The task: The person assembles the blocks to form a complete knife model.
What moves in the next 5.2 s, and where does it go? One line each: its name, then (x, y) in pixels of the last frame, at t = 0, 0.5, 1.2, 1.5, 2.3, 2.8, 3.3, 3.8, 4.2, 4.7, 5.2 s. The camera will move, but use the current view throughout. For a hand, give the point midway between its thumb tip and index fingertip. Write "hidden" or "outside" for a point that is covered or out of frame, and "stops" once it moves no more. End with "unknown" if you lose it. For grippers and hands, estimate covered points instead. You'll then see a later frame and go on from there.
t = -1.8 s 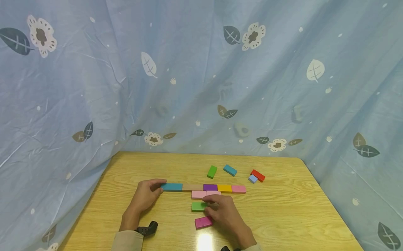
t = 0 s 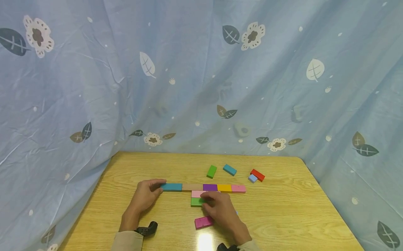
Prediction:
yellow rectangular block: (220, 217) (220, 217) (221, 217) (220, 211) (215, 202) stops
right hand: (203, 203) (222, 208) (225, 219) (225, 212) (219, 203) (218, 204) (217, 204) (216, 204) (217, 203) (228, 203) (228, 211)

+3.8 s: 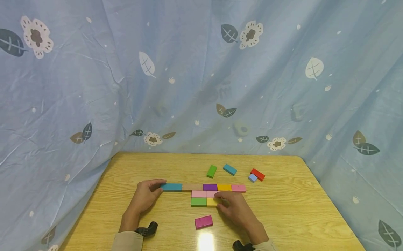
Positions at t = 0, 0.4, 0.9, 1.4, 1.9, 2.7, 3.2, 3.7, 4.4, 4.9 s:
magenta rectangular block: (204, 222) (204, 222) (204, 222) (204, 222) (204, 222) (202, 218) (198, 215) (198, 215) (198, 209) (199, 209)
right hand: (216, 203) (217, 203) (228, 203) (228, 210) (214, 216) (206, 219) (202, 217) (199, 218) (200, 213) (201, 212)

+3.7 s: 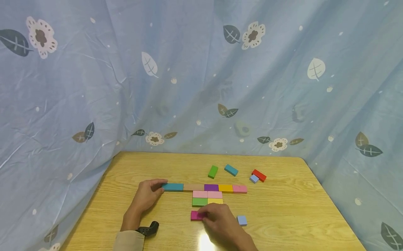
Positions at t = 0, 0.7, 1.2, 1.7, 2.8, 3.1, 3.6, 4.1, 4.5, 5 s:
red rectangular block: (259, 175) (259, 175) (259, 175) (259, 175) (259, 175) (259, 175) (261, 175) (259, 175) (243, 193) (224, 206)
left hand: (166, 186) (166, 186) (167, 184) (196, 198) (203, 212) stops
right hand: (201, 219) (201, 214) (202, 212) (232, 189) (266, 175) (265, 177) (268, 176) (266, 177) (250, 193) (231, 206)

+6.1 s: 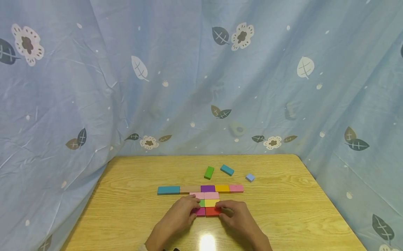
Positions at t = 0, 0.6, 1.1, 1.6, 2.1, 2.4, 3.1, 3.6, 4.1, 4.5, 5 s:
short teal rectangular block: (227, 170) (227, 170) (227, 170) (227, 170) (227, 170) (227, 170) (228, 170) (233, 171) (239, 183) (234, 190) (229, 195)
left hand: (200, 214) (200, 214) (205, 213) (209, 215) stops
right hand: (218, 213) (218, 214) (221, 203) (238, 177) (237, 168) (234, 168) (232, 171) (239, 173) (245, 184) (239, 190) (233, 194)

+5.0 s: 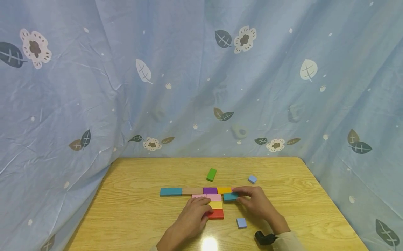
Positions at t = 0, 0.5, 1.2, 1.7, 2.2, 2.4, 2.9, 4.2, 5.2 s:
green rectangular block: (212, 175) (212, 175) (212, 175) (212, 175) (212, 175) (212, 175) (210, 175) (220, 178) (245, 198)
right hand: (236, 196) (234, 198) (233, 198) (232, 198) (229, 191) (224, 184) (210, 180) (225, 178) (251, 199)

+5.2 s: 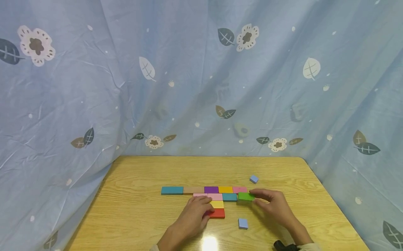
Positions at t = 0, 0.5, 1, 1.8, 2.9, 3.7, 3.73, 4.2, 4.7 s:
green rectangular block: (247, 197) (235, 204) (232, 204) stops
right hand: (252, 198) (240, 205) (237, 206) (236, 208) (259, 176) (259, 179) (259, 179) (260, 181) (258, 186)

